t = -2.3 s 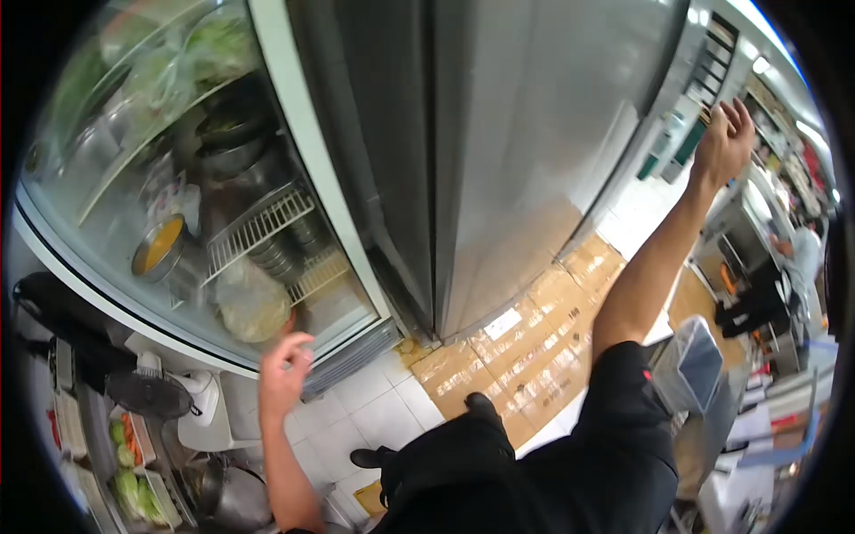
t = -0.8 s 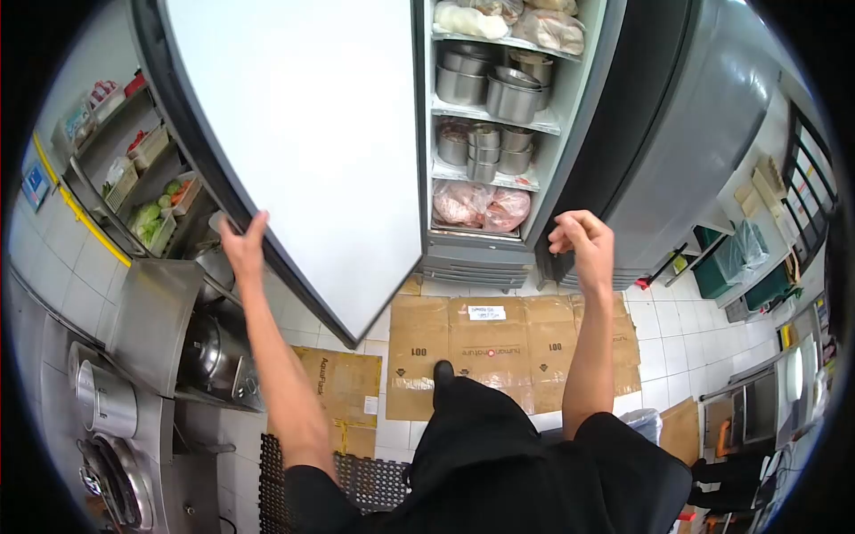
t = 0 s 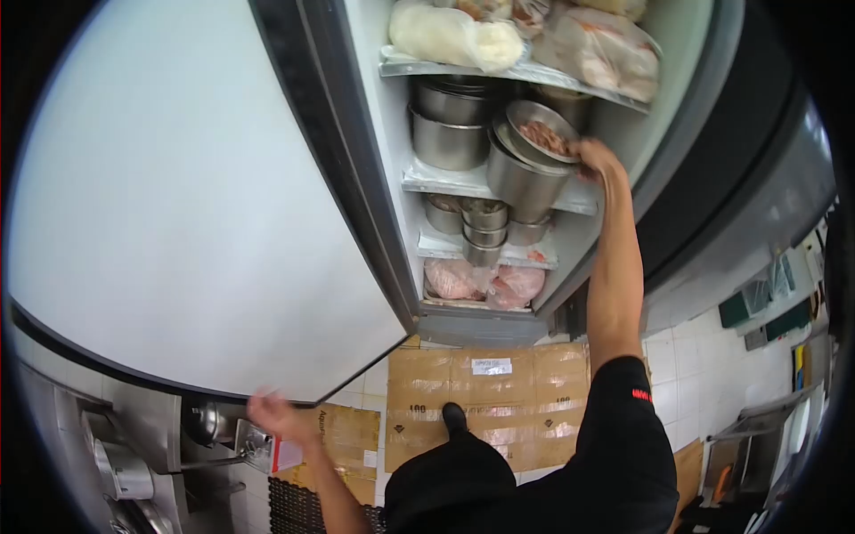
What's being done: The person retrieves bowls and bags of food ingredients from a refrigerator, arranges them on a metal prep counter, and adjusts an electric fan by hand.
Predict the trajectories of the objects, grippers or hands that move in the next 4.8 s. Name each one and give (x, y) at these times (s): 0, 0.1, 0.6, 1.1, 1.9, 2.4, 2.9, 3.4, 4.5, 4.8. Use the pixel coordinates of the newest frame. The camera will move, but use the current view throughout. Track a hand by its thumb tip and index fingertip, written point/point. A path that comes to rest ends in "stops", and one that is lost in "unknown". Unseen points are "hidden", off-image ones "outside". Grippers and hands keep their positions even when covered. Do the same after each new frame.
steel bowls of chopped pink meat: (541, 135) (545, 138) (428, 340) (201, 457) (121, 371) (123, 398) (104, 414) stops
steel pot of dark red meat: (524, 184) (526, 187) (429, 322) (246, 461) (165, 370) (147, 367) (142, 360) stops
steel pot of pink meat pieces: (449, 139) (449, 139) hidden hidden hidden hidden hidden hidden (455, 143) (469, 149)
left hand: (273, 395)/(267, 389) (372, 338)/(374, 331) (423, 332)/(408, 318) (223, 468)/(222, 467) (138, 396)/(141, 397) (145, 432)/(147, 431) (143, 421)/(147, 424) (237, 440)/(242, 440) (403, 378)/(407, 374) (417, 350)/(423, 343)
right hand: (569, 148)/(568, 152) (573, 153)/(572, 154) (487, 324)/(484, 304) (243, 429)/(243, 426) (168, 354)/(173, 361) (151, 357)/(154, 358) (140, 370)/(145, 367) (222, 438)/(224, 438) (460, 136)/(493, 134) (477, 134)/(508, 127)

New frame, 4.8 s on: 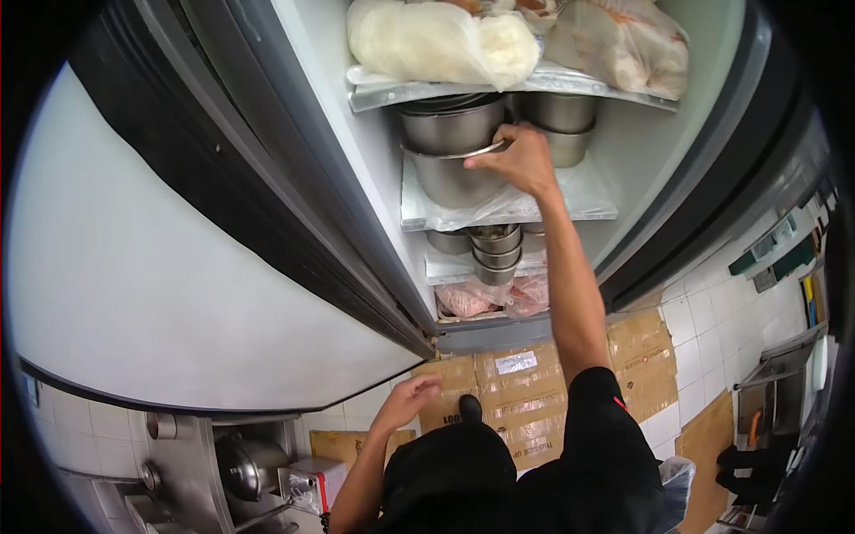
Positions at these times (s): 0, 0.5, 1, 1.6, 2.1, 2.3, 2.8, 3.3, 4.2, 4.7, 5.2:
steel bowls of fried brown chunks: (452, 103) (435, 98) (493, 136) (342, 436) (194, 498) (171, 482) (169, 456) (165, 451) (168, 445) (171, 446) (156, 491)
steel bowl of sliced strips: hidden hidden hidden hidden (219, 504) (190, 485) (188, 459) (178, 455) (180, 447) (181, 447) (167, 482)
steel pot of pink meat pieces: (458, 174) (445, 172) (496, 246) (393, 469) (231, 510) (198, 489) (185, 459) (175, 460) (164, 462) (152, 467) (152, 467)
steel pot of pale minced meat: (453, 128) (438, 124) (496, 207) (382, 461) (225, 507) (195, 486) (190, 459) (180, 456) (182, 448) (183, 448) (170, 484)
left hand: (439, 389)/(441, 378) (473, 248)/(471, 216) (432, 254)/(461, 253) (347, 471)/(372, 457) (220, 522)/(222, 506) (193, 507)/(191, 497) (181, 478)/(180, 477) (175, 474)/(169, 474) (181, 472)/(165, 469) (167, 479)/(164, 475) (157, 508)/(163, 507)
right hand: (470, 165)/(501, 149) (446, 160)/(482, 146) (511, 255)/(545, 235) (381, 491)/(365, 467) (221, 508)/(209, 497) (192, 480)/(182, 471) (172, 434)/(169, 433) (165, 435)/(166, 434) (162, 428)/(168, 426) (159, 437)/(158, 432) (146, 469)/(148, 469)

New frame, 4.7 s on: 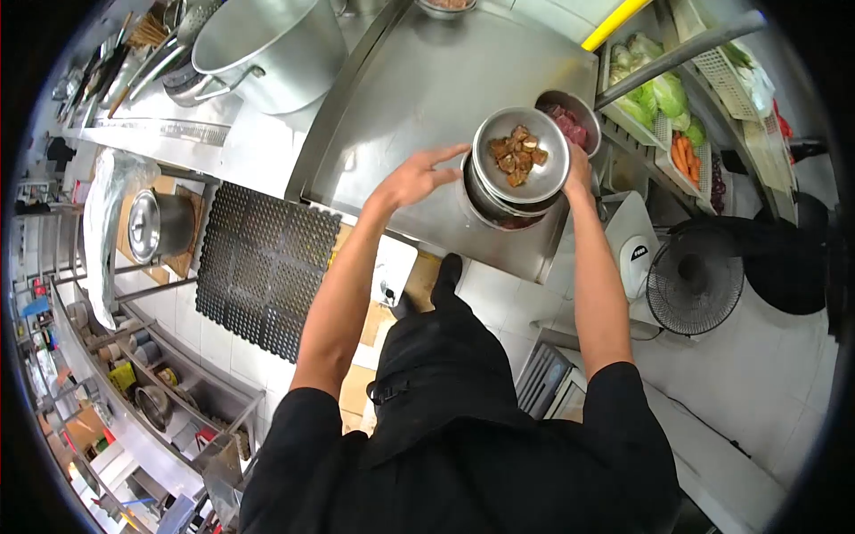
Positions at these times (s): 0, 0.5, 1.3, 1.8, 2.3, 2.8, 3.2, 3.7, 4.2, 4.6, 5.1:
steel bowls of fried brown chunks: (520, 155) (429, 124) (376, 150) (306, 164) (371, 176) (379, 176) (368, 184) stops
steel bowl of sliced strips: (513, 204) (453, 183) (377, 191) (380, 163) (472, 185) (479, 192) (476, 198) (476, 203) (475, 215) (482, 210) (519, 181)
steel pot of pink meat pieces: (505, 218) (505, 218) (549, 178) (567, 99) stops
steel pot of pale minced meat: (510, 211) (446, 193) (378, 202) (380, 197) (469, 220) (472, 233) stops
left hand: (458, 174)/(467, 142) (375, 131)/(380, 120) (336, 151)/(331, 159) (285, 197)/(294, 197) (343, 196)/(345, 203) (355, 193)/(340, 185) (421, 184)/(418, 172) (445, 170)/(447, 161) (463, 174)/(460, 165) (483, 163)/(478, 147) (334, 172)/(321, 169)
right hand: (548, 152)/(554, 143) (501, 124)/(496, 122) (521, 211)/(531, 210) (414, 154)/(423, 142) (515, 165)/(518, 157) (521, 181)/(530, 173) (513, 191)/(526, 185) (506, 178)/(511, 165) (474, 164)/(472, 154) (496, 159)/(492, 145) (562, 188)/(567, 188)

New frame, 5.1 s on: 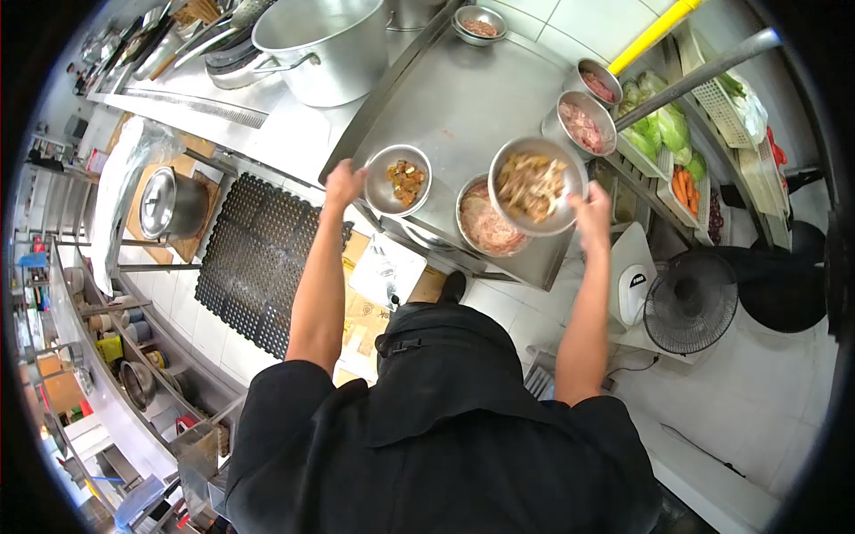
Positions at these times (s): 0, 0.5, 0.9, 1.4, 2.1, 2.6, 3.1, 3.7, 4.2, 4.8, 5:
steel bowls of fried brown chunks: (397, 180) (384, 166) (430, 145) (439, 140) (465, 47) stops
steel bowl of sliced strips: (537, 186) (515, 151) (439, 183) (441, 164) (456, 61) stops
steel pot of pale minced meat: (490, 219) (490, 219) (490, 219) (568, 174) (576, 178) stops
left hand: (367, 167)/(353, 163) (357, 177)/(359, 185) (403, 154)/(395, 165) (430, 156)/(423, 156) (412, 282)/(411, 282) (351, 358)/(345, 355) (395, 447)/(389, 438) outside outside (405, 498)/(402, 490) (404, 496)/(403, 486)
right hand: (573, 197)/(578, 197) (552, 162)/(556, 164) (482, 163)/(494, 164) (574, 200)/(572, 211) (483, 220)/(492, 206) (408, 454)/(413, 447) outside outside outside outside outside

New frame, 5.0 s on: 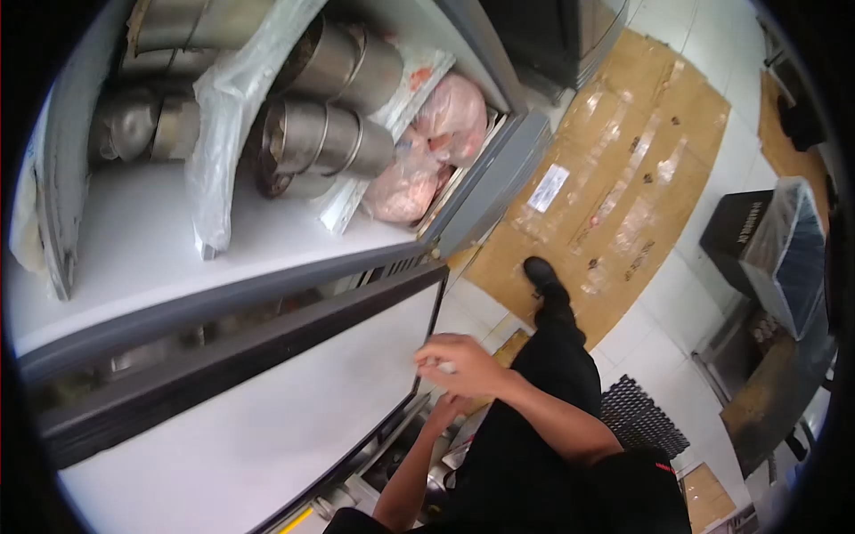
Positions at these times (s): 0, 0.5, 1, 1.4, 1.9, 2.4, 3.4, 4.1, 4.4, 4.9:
steel cup of cream-colored pieces: (294, 135) (294, 135) (332, 159) (163, 179) (132, 237) (350, 499) outside outside (340, 510) (340, 519)
steel cup of gray shrimp: (335, 142) (335, 142) (335, 142) (335, 142) (335, 142) (335, 142) (335, 142) (335, 142) (364, 533) outside
left hand: (466, 393)/(471, 390) (385, 310)/(402, 285) (330, 197)/(345, 178) (194, 268)/(197, 223) (164, 336)/(158, 302) (375, 519)/(362, 507) outside outside outside outside
right hand: (421, 372)/(417, 364) (367, 175)/(372, 179) (365, 116)/(363, 120) (216, 94)/(231, 98) (190, 177)/(208, 154) (343, 470)/(344, 459) outside outside (330, 507)/(333, 506) (355, 524)/(352, 522)

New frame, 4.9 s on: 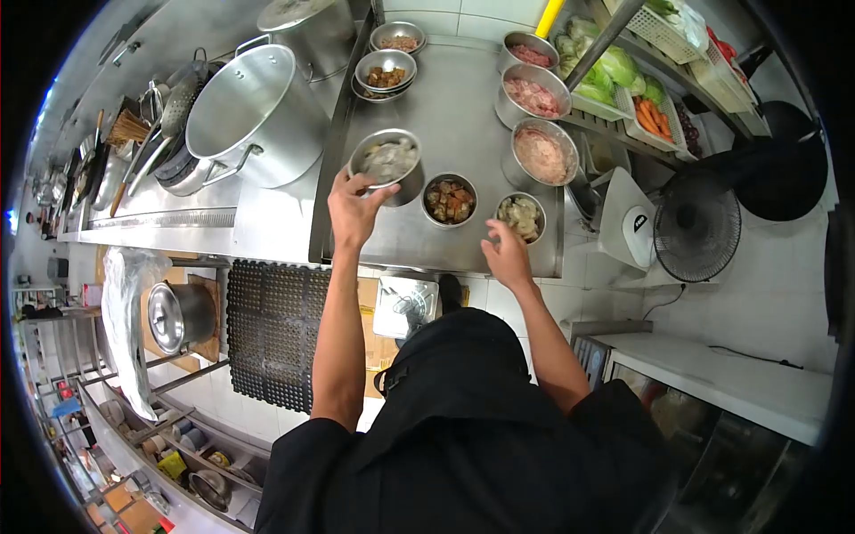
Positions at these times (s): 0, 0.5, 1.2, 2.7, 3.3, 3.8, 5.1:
steel cup of cream-colored pieces: (520, 218) (504, 229) (367, 197) (363, 181) (362, 104) (360, 101) hidden
steel cup of gray shrimp: (387, 164) (393, 209) (379, 118) (379, 118) (379, 118) (379, 118) hidden
steel cup of brown cubes: (449, 200) (449, 200) (431, 168) (464, 184) (458, 173) (357, 158) hidden
left hand: (394, 191)/(379, 186) (396, 239)/(388, 228) (397, 224)/(364, 212) (374, 203)/(364, 204) (368, 128)/(357, 122) (376, 267)/(372, 259) (470, 467)/(462, 457)
right hand: (491, 241)/(496, 228) (516, 255)/(510, 245) (435, 184)/(444, 166) (473, 210)/(482, 197) (463, 201)/(473, 189) (422, 177)/(429, 153) outside

